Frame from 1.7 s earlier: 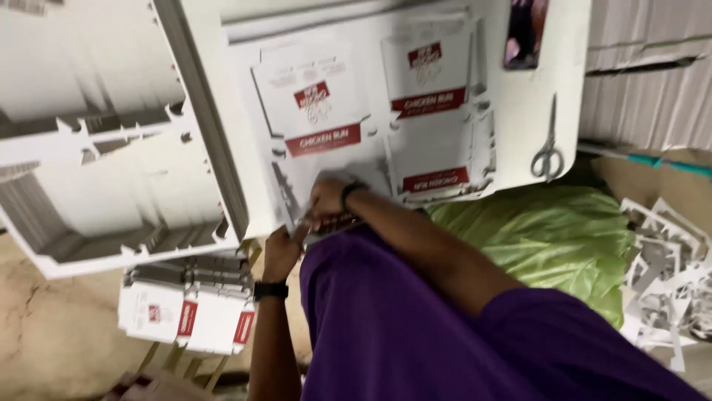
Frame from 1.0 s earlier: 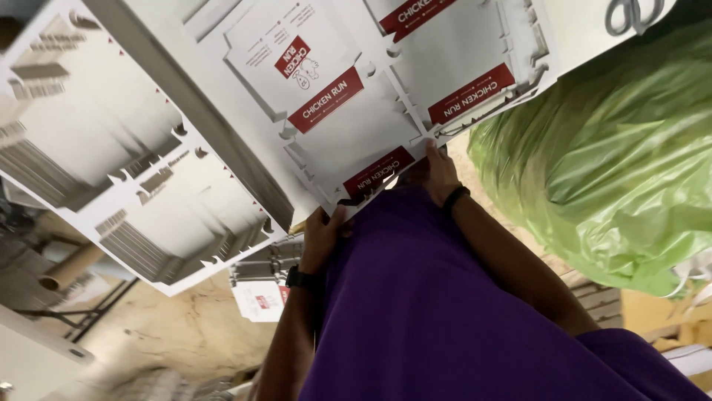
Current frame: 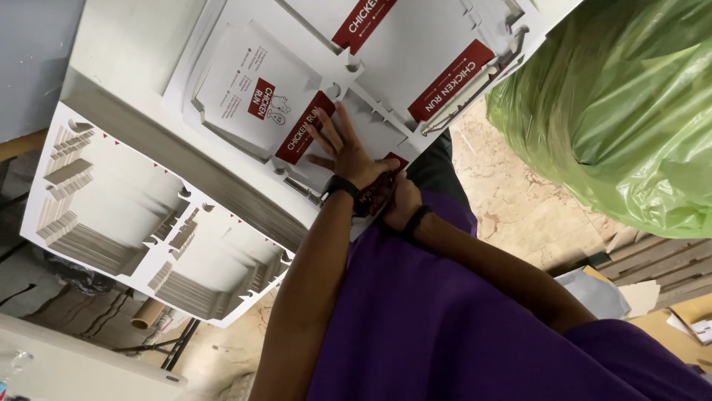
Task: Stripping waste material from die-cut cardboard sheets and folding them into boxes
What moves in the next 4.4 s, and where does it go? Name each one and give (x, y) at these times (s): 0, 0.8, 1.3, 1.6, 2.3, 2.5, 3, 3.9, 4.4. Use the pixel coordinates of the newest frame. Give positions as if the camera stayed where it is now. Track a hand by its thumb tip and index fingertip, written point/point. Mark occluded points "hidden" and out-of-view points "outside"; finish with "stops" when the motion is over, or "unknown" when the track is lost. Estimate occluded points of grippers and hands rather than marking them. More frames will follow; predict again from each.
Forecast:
left hand: (401, 162)/(334, 104) (403, 158)/(330, 106) (407, 157)/(329, 109) (404, 157)/(331, 107) (400, 148)/(333, 107) (393, 152)/(333, 107) (395, 156)/(333, 105) (285, 174)/(252, 140) (289, 173)/(265, 155)
right hand: (397, 167)/(378, 175) (418, 136)/(409, 146) (411, 133)/(411, 161) (421, 131)/(414, 164) (408, 146)/(423, 177) (409, 149)/(425, 175) (416, 138)/(432, 175) (419, 129)/(423, 155) (420, 128)/(423, 154)

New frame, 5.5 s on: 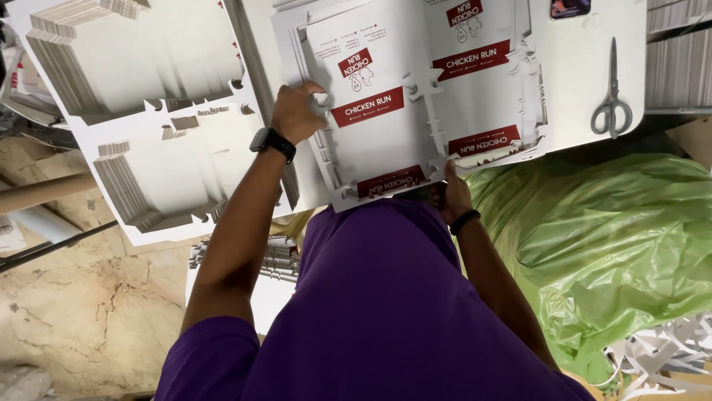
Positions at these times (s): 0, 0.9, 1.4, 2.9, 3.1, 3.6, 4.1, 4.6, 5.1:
bundle of white cardboard waste frames: (421, 85) (419, 87) (419, 85) (433, 77) (455, 63) (494, 57) (490, 56) (481, 56) (488, 47)
left hand: (322, 122)/(323, 92) (319, 122)/(323, 95) (325, 136)/(322, 111) (333, 120)/(332, 87) (365, 111)/(363, 75) (490, 110)/(526, 13) (472, 65)/outside (454, 61)/(473, 14) (451, 64)/(458, 5)
right hand: (452, 160)/(433, 177) (449, 162)/(432, 184) (497, 173)/(493, 183) (571, 79)/(569, 76) (535, 71)/(533, 25) (547, 68)/(540, 39) (555, 69)/(551, 28) (542, 76)/(540, 45) (575, 51)/(575, 17)

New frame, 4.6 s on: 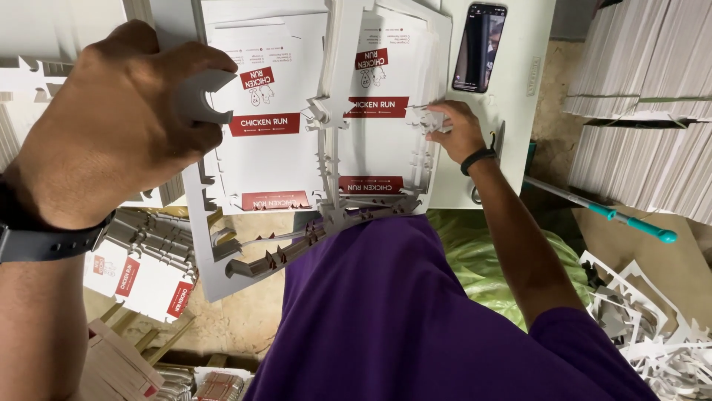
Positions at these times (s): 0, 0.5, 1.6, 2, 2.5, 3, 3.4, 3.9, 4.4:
left hand: (206, 122)/(230, 84) (214, 122)/(234, 68) (211, 120)/(234, 77) (208, 121)/(236, 71) (210, 117)/(237, 70) (214, 117)/(237, 71) (214, 116)/(238, 68) (220, 111)/(240, 66) (215, 108)/(233, 56)
right hand: (427, 137)/(429, 108) (446, 125)/(450, 94) (431, 131)/(427, 106) (429, 131)/(426, 108) (433, 132)/(429, 107) (434, 130)/(431, 109) (432, 130)/(433, 107) (433, 133)/(436, 107) (440, 129)/(441, 105)

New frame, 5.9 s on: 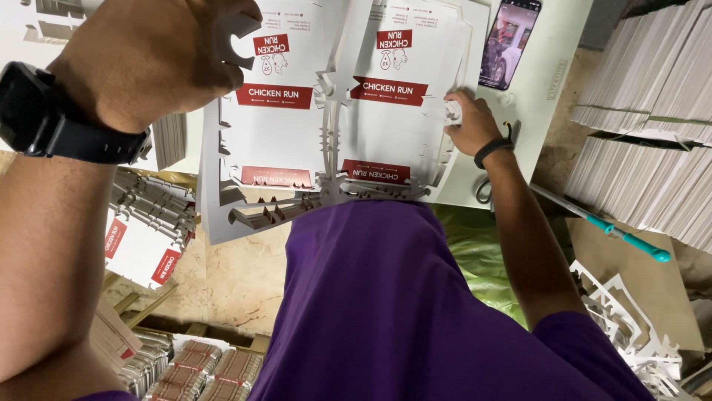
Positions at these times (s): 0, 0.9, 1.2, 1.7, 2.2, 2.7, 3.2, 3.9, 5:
left hand: (237, 62)/(272, 27) (203, 48)/(186, 60) (200, 47)/(185, 60) (218, 49)/(204, 65) (226, 51)/(206, 65) (224, 55)/(243, 19) unknown
right hand: (447, 129)/(446, 101) (450, 135)/(451, 107) (451, 145)/(453, 114) (442, 130)/(448, 96) (455, 122)/(453, 95) (454, 116)/(443, 86) (460, 113)/(458, 83) (420, 127)/(428, 101) (434, 121)/(436, 82)

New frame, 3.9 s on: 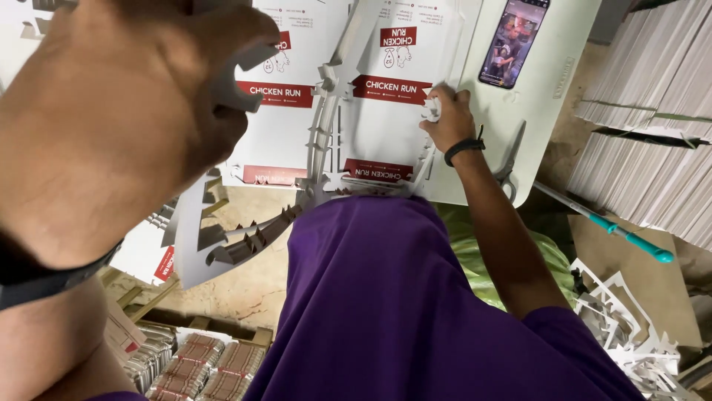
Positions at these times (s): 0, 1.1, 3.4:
bundle of white cardboard waste frames: (337, 78) (342, 79) (422, 2)
left hand: (225, 107)/(258, 39) (207, 116)/(257, 57) unknown
right hand: (422, 125)/(430, 98) (436, 119)/(439, 79) (532, 188)/(570, 160)

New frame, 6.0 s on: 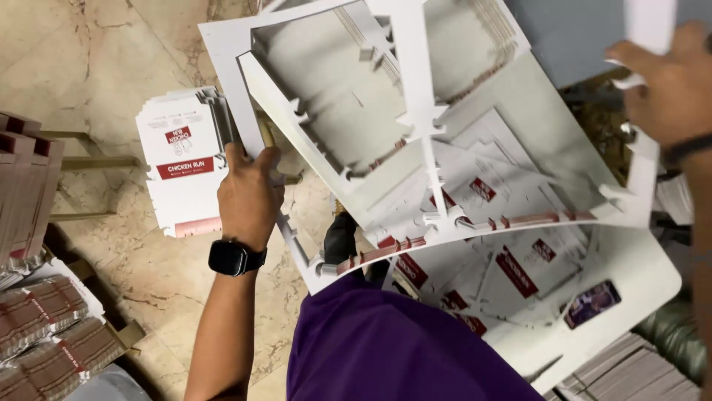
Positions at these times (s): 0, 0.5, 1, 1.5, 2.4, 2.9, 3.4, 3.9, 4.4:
bundle of white cardboard waste frames: (421, 117) (377, 43) (374, 32) (378, 37) (381, 45) (393, 47) stops
single white cardboard waste frame: (489, 228) (489, 228) (489, 228) (489, 228) (489, 228) (518, 221) (477, 221) (500, 238) (536, 250)
left hand: (260, 180)/(276, 155) (247, 123)/(260, 85) (282, 109)/(273, 78) (292, 115)/(282, 81) (313, 107)/(299, 93) (375, 170)/(359, 146) (413, 246)/(414, 216) (420, 248)/(419, 236) (513, 285)/(511, 282)
right hand: (641, 89)/(612, 47) outside outside outside outside (531, 221)/(545, 210) (544, 321)/(559, 326) (567, 335)/(580, 344) (509, 350)/(513, 343)

